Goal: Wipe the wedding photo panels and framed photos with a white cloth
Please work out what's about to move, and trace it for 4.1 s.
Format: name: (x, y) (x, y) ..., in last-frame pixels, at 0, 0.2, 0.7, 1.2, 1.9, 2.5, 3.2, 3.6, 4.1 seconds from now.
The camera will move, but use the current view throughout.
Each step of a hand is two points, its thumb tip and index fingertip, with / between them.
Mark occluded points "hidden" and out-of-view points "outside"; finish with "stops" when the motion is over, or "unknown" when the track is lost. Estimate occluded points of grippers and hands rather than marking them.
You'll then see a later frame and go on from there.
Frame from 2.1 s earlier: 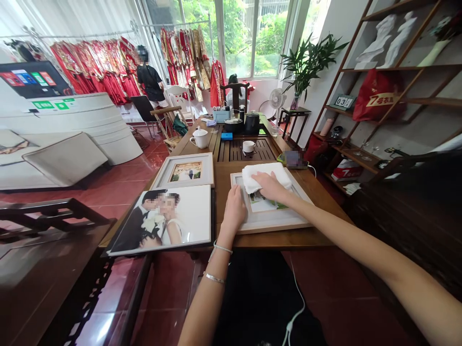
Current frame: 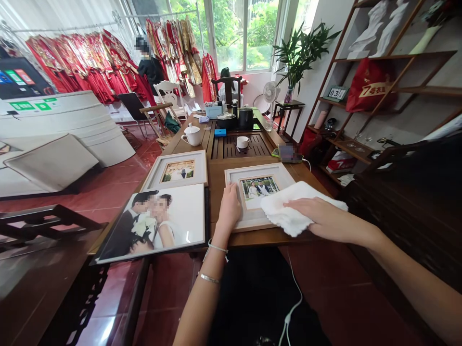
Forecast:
white cloth: (297, 207) (296, 216) (279, 173) (273, 173) (288, 184) (279, 172) (292, 189) (279, 173) (285, 213)
right hand: (305, 216)/(281, 205) (310, 228)/(281, 218) (285, 184)/(271, 172) (279, 182)/(265, 174) (298, 197)/(276, 189) (281, 182)/(266, 175) (303, 204)/(278, 192) (285, 184)/(268, 175) (302, 226)/(272, 209)

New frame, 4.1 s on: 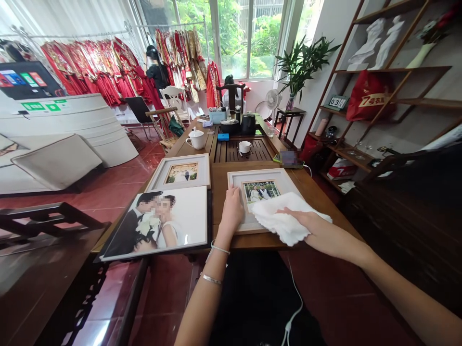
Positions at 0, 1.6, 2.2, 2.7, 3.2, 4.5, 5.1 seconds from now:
white cloth: (286, 216) (281, 211) (272, 178) (264, 191) (292, 209) (248, 180) (263, 211)
left hand: (234, 202)/(243, 189) (234, 201)/(243, 191) (235, 201)/(244, 191) (236, 201)/(244, 190) (235, 202)/(243, 191) (237, 191)/(236, 183) (230, 189)/(238, 185)
right hand: (303, 230)/(274, 212) (292, 225)/(271, 216) (272, 183)/(268, 177) (263, 202)/(246, 194) (301, 217)/(282, 218) (252, 193)/(237, 186) (274, 226)/(247, 216)

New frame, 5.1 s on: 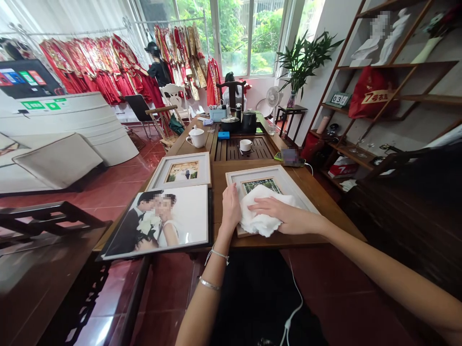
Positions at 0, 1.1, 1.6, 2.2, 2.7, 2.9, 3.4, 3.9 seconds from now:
white cloth: (264, 210) (279, 174) (284, 211) (287, 171) (277, 205) (296, 211) (290, 209) (267, 197)
wooden frame with green garden photo: (265, 197) (266, 196) (265, 197) (268, 196) (265, 196) (264, 196) (261, 192) (257, 183)
left hand: (231, 187)/(238, 184) (236, 199)/(242, 185) (234, 199)/(241, 184) (233, 199)/(243, 187) (234, 199)/(243, 187) stops
right hand: (275, 224)/(248, 215) (271, 184)/(261, 173) (295, 224)/(272, 222) (285, 182)/(274, 172) (288, 216)/(267, 212) (306, 225)/(281, 217) (291, 220)/(274, 214) (267, 212)/(250, 202)

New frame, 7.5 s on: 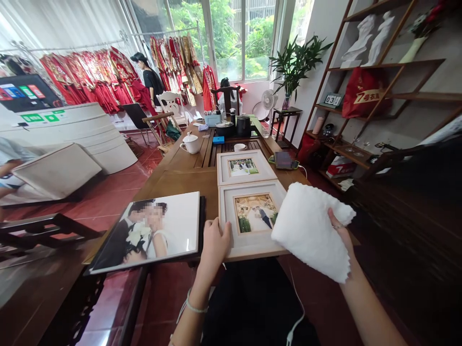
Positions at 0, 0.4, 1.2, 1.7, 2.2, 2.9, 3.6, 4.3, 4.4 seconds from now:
white cloth: (314, 229) (339, 224) (291, 194) (296, 238) (284, 188) (300, 232) (276, 181) (314, 240) (312, 232)
wooden frame with golden-toned photo: (257, 215) (261, 217) (266, 214) stops
left hand: (228, 223)/(227, 225) (229, 226)/(226, 214) (232, 215)/(232, 200) (234, 215)/(231, 198) (232, 214)/(238, 202) stops
right hand: (325, 209)/(309, 211) (355, 209)/(346, 204) (286, 211)/(268, 195) (316, 264)/(277, 247) (283, 203)/(274, 188) (310, 257)/(284, 242) (274, 198)/(261, 184) (333, 256)/(301, 243) (334, 247)/(301, 231)

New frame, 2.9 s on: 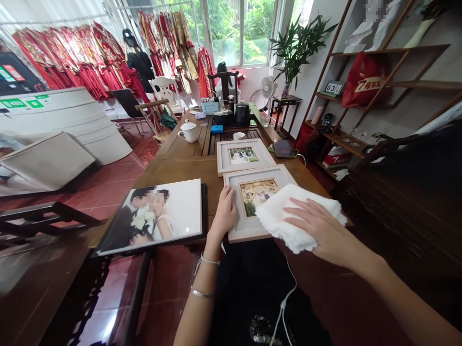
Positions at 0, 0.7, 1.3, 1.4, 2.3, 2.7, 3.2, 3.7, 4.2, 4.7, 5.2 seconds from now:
white cloth: (297, 215) (275, 169) (310, 222) (309, 214) (286, 209) (303, 209) (273, 166) (264, 197) (277, 182) (250, 179) (267, 218)
right hand: (306, 237)/(283, 224) (272, 185)/(260, 171) (327, 235)/(298, 224) (328, 227)/(299, 214) (305, 228)/(273, 213) (314, 222)/(293, 212) (272, 179)/(263, 165) (276, 213)/(254, 209) (283, 195)/(269, 186) (250, 193)/(231, 184) (279, 235)/(248, 232)

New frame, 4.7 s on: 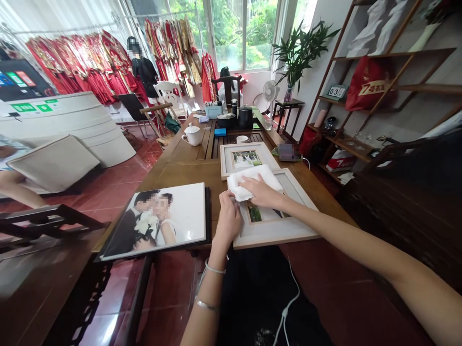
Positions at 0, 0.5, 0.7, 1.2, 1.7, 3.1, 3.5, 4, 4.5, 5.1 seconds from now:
white cloth: (254, 183) (272, 224) (307, 240) (305, 191) (276, 193) (292, 222) (299, 186) (270, 203) (280, 189) (268, 209)
left hand: (235, 203)/(237, 194) (236, 196)/(234, 189) (241, 204)/(237, 189) (237, 206)/(239, 191) (235, 206)/(238, 194) (236, 206)/(238, 194) (237, 205)/(241, 193) (237, 205)/(240, 192) (236, 205)/(240, 194) (237, 192)/(235, 185)
right hand: (254, 197)/(235, 187) (286, 242)/(253, 237) (331, 264)/(281, 248) (311, 208)/(286, 191) (283, 212)/(258, 200) (312, 242)/(275, 229) (308, 205)/(282, 189) (280, 223)/(251, 210) (284, 206)/(264, 190) (271, 232)/(240, 214)

